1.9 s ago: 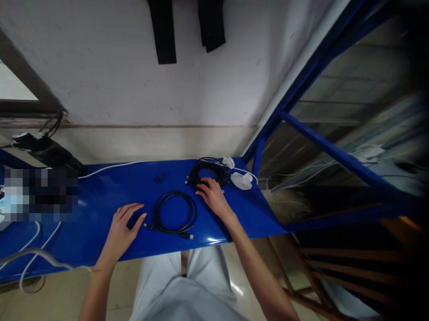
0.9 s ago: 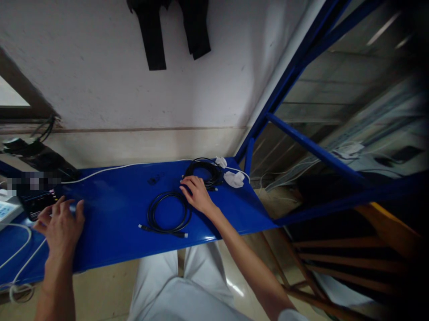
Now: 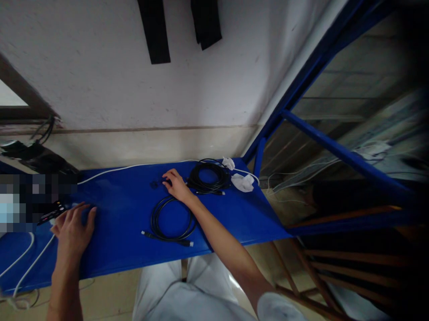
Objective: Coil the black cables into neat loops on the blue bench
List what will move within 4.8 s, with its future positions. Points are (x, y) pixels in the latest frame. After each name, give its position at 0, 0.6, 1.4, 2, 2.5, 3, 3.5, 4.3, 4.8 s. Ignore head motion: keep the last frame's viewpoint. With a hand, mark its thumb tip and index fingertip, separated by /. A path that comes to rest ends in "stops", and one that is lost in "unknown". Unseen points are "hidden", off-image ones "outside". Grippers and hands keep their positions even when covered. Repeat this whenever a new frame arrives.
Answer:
coiled black cable with silver plugs: (172, 219) (172, 219) (172, 219) (170, 209) (169, 212) (170, 213) (172, 210) (177, 208) (177, 208)
small black twist tie: (162, 181) (169, 174) (172, 178) (177, 201) (178, 214) (181, 214) (194, 212) (189, 221) (190, 223)
left hand: (95, 209)/(91, 205) (95, 210)/(91, 206) (175, 241)/(177, 225) (177, 225)/(178, 223) (178, 230)/(179, 224) (177, 230)/(180, 222) (176, 228)/(182, 218) (186, 222)/(189, 215) (192, 226)/(189, 213)
right hand: (165, 182)/(161, 177) (170, 169)/(169, 171) (172, 169)/(173, 173) (177, 200)/(176, 201) (181, 216)/(177, 212) (183, 217)/(178, 211) (199, 211)/(196, 207) (190, 219)/(190, 220) (193, 220)/(192, 221)

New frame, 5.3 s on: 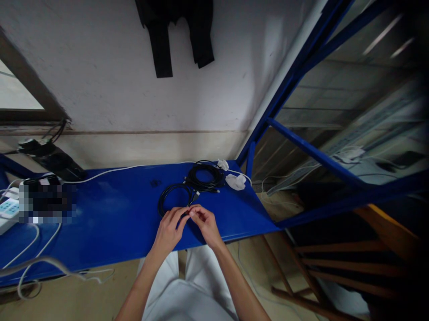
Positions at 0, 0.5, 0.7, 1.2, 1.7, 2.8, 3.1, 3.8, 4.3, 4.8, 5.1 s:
right hand: (191, 212)/(190, 215) (190, 213)/(189, 215) (189, 213)/(190, 214) (188, 215)/(188, 215) (186, 215)/(186, 215) (185, 220)/(184, 220) (184, 225)/(184, 223) (187, 217)/(184, 217) (181, 229)/(184, 218) (185, 220)/(183, 221) (187, 217)/(185, 218)

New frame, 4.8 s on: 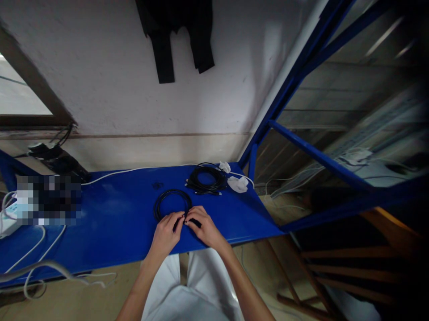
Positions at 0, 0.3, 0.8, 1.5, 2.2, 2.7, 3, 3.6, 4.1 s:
left hand: (182, 219)/(185, 214) (181, 220)/(187, 217) (181, 221)/(188, 217) (182, 220)/(186, 219) (183, 220)/(185, 221) (181, 219)/(184, 219) (182, 222)/(185, 223) (183, 222)/(185, 222) (184, 221)/(188, 218)

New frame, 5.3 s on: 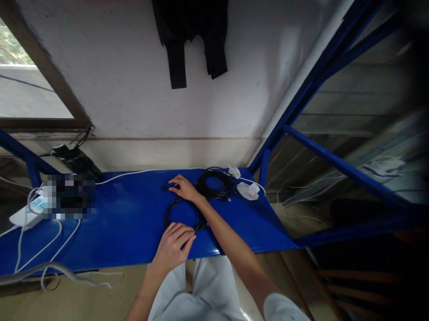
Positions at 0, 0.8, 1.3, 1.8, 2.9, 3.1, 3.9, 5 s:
small black twist tie: (167, 187) (172, 186) (173, 186) (174, 188) (176, 190) (177, 188) stops
left hand: (192, 237)/(198, 236) (169, 186)/(171, 183) (169, 190)/(172, 186) (172, 193)/(175, 188) (172, 192)/(175, 190) (173, 192)/(173, 190) (175, 193)/(178, 188) (176, 193)/(177, 192)
right hand: (170, 190)/(168, 184) (173, 189)/(171, 190) (174, 187)/(173, 188) (175, 190)/(175, 192) (175, 195)/(175, 195) (177, 191)/(177, 192) (178, 189)/(177, 189) (180, 187)/(179, 190)

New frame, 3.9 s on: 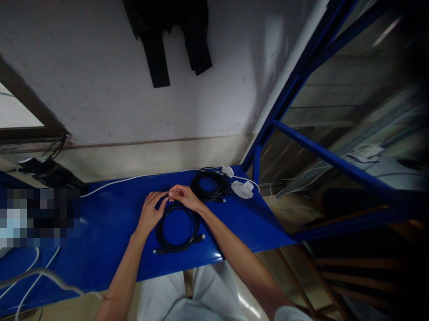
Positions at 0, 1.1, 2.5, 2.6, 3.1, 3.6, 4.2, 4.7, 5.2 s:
small black twist tie: (168, 194) (170, 197) (175, 203) (176, 203) (175, 203) (175, 203) (174, 204) stops
left hand: (167, 199)/(169, 194) (167, 199)/(169, 198) (173, 206)/(173, 203) (173, 206)/(173, 204) (173, 206)/(174, 203) (172, 204)/(174, 201) (172, 205)/(172, 204) (172, 205)/(175, 205) (177, 209)/(176, 207)
right hand: (170, 195)/(169, 194) (171, 193)/(171, 195) (178, 207)/(176, 209) (178, 207)/(176, 209) (178, 206)/(176, 207) (177, 204)/(175, 203) (175, 206)/(174, 204) (176, 206)/(174, 205) (175, 208)/(177, 207)

